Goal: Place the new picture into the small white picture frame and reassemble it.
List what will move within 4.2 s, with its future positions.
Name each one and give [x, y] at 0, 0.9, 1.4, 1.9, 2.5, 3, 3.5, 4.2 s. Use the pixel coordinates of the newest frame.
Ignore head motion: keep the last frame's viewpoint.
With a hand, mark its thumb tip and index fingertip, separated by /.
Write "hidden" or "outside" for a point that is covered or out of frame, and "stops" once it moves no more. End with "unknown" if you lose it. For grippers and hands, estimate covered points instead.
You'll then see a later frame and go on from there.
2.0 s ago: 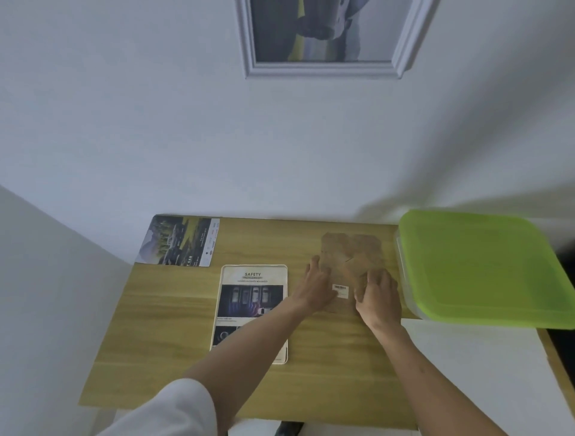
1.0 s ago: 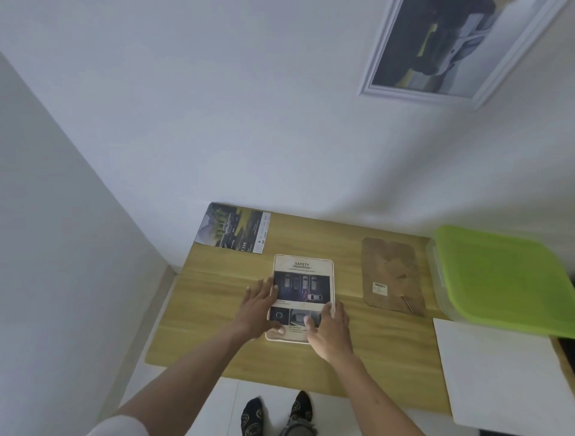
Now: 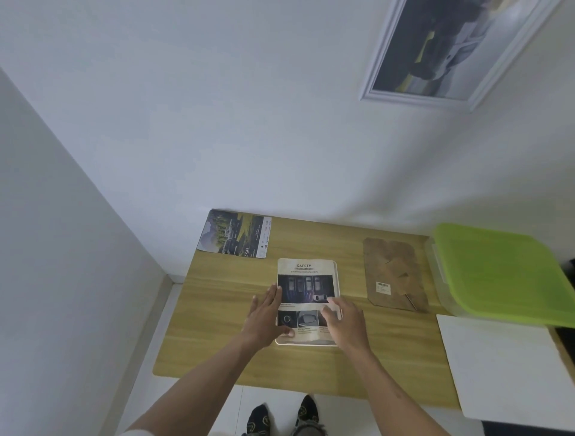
safety leaflet: [307, 301] [307, 301] [324, 292] [404, 337] [480, 368] [473, 366] [476, 350] [476, 350]
left hand: [293, 329]/[276, 283] [293, 331]/[275, 285] [299, 296]/[300, 291] [377, 344]/[380, 332] [459, 372]/[455, 354] [465, 368]/[461, 355] [433, 334]/[416, 316] [282, 267]/[274, 257]
right hand: [321, 308]/[328, 300] [326, 302]/[337, 288] [347, 305]/[350, 293] [434, 350]/[438, 327] [515, 379]/[512, 356] [503, 370]/[503, 349] [453, 337]/[449, 324] [308, 270]/[309, 261]

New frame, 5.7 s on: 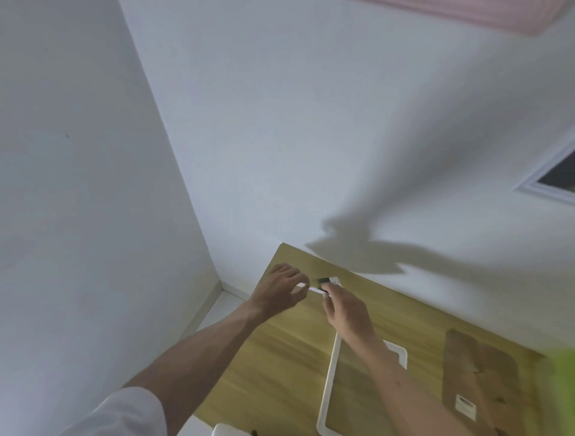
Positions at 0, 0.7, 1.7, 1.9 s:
pickup truck landscape picture: [318, 287] [399, 336] [365, 391] [365, 391]
left hand: [306, 288]/[306, 285] [377, 341]/[369, 323] [341, 390]/[339, 353] [339, 387]/[339, 351]
right hand: [324, 301]/[324, 293] [435, 357]/[435, 357] [393, 404]/[404, 379] [391, 403]/[403, 378]

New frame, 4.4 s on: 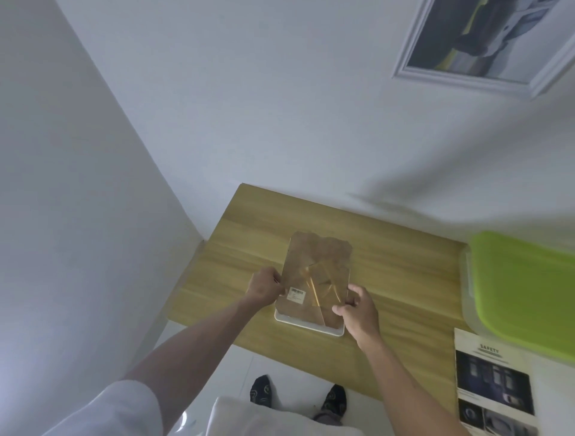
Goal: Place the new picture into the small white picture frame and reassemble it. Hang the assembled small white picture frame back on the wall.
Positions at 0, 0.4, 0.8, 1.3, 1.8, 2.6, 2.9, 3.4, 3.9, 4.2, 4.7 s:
brown backing board: [315, 279] [315, 286] [314, 290] [315, 289] [315, 289] [327, 287] [350, 282] hidden hidden hidden hidden
small white picture frame: [309, 325] [309, 325] [309, 325] [309, 325] [309, 325] [325, 288] [348, 285] [522, 299] outside outside outside
left hand: [283, 293]/[282, 285] [284, 302]/[284, 292] [282, 302]/[281, 299] [285, 304]/[303, 246] [288, 303]/[304, 246] [306, 270]/[306, 262] [325, 272]/[331, 248] [501, 284]/[506, 286] outside outside unknown
right hand: [334, 309]/[346, 287] [337, 320]/[349, 298] [339, 320]/[342, 321] [334, 318]/[339, 256] [333, 317]/[339, 255] [353, 285]/[358, 286] [380, 287]/[390, 280] [513, 252]/[500, 253] outside outside unknown

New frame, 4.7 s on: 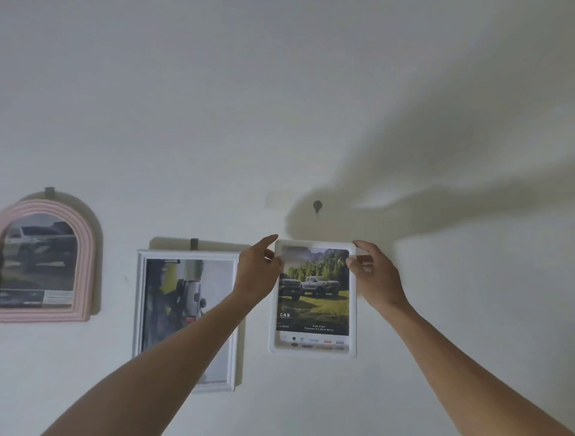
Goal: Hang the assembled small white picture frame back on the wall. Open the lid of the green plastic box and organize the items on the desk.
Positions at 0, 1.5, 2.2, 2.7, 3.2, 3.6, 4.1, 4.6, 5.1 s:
small white picture frame: [314, 298] [320, 256] [320, 264] [320, 264] hidden hidden hidden hidden hidden
pickup truck landscape picture: [314, 297] [318, 256] [319, 262] [319, 262] hidden hidden hidden hidden hidden
left hand: [279, 256]/[277, 234] [290, 223]/[284, 204] [304, 353]/[294, 334] outside outside outside outside outside outside
right hand: [350, 258]/[352, 243] [348, 231]/[355, 217] [372, 338]/[374, 328] outside outside outside outside outside outside

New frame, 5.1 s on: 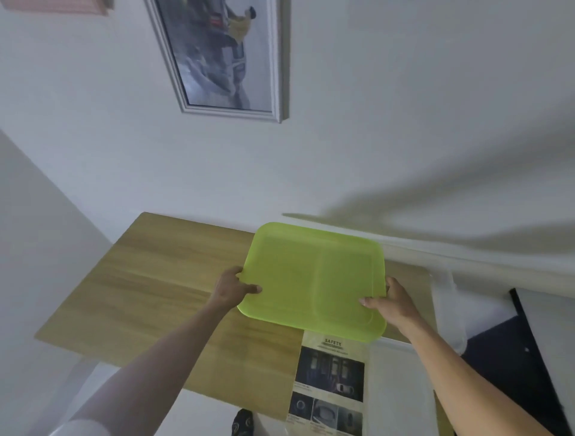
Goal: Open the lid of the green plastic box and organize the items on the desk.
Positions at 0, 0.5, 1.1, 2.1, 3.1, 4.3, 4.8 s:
safety leaflet: [329, 387] [329, 387] [329, 387] [329, 387] [327, 388] [327, 390] [312, 393]
green plastic lid: [314, 281] [230, 265] [238, 273] stops
white paper sheet: [398, 393] [398, 393] [398, 393] [398, 393] [390, 407] [391, 409] [380, 415]
left hand: [263, 291]/[243, 270] [183, 279]/[170, 261] [196, 283]/[183, 272] [302, 360]/[283, 344] [322, 403]/[294, 375] [307, 393]/[305, 371] [291, 406]/[293, 373]
right hand: [359, 306]/[372, 288] [271, 280]/[298, 260] [268, 292]/[291, 271] [358, 357]/[353, 348] [407, 427]/[435, 407] [406, 425]/[429, 405] outside/[420, 414]

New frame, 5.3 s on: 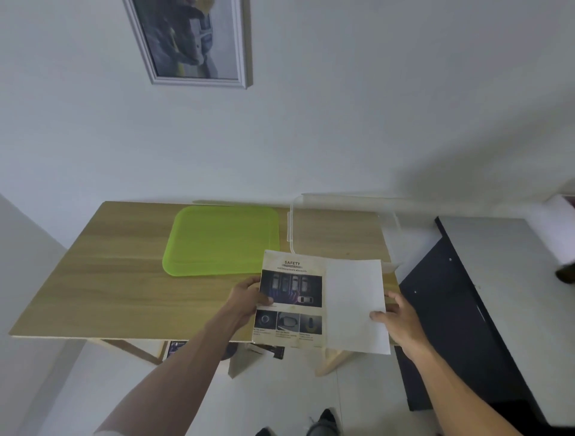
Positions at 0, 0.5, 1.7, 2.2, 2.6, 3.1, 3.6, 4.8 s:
safety leaflet: [290, 299] [312, 255] [323, 241] stops
green plastic lid: [224, 240] [224, 240] [224, 240] [224, 240] [224, 240] [224, 240] [226, 241] [321, 230]
white paper sheet: [349, 305] [372, 263] [363, 240] [363, 240] [363, 240] [363, 240] [363, 240] hidden
left hand: [271, 308]/[270, 283] [293, 261]/[292, 238] [311, 240]/[302, 219] [334, 249]/[315, 228] [332, 234]/[317, 217] [247, 217]/[237, 210] [189, 245]/[170, 243] [277, 227]/[264, 224]
right hand: [371, 318]/[380, 298] [394, 278]/[405, 258] [372, 243]/[377, 221] [356, 251]/[360, 232] [353, 241]/[359, 224] [284, 222]/[285, 216] [254, 247]/[274, 234] [365, 237]/[378, 229]

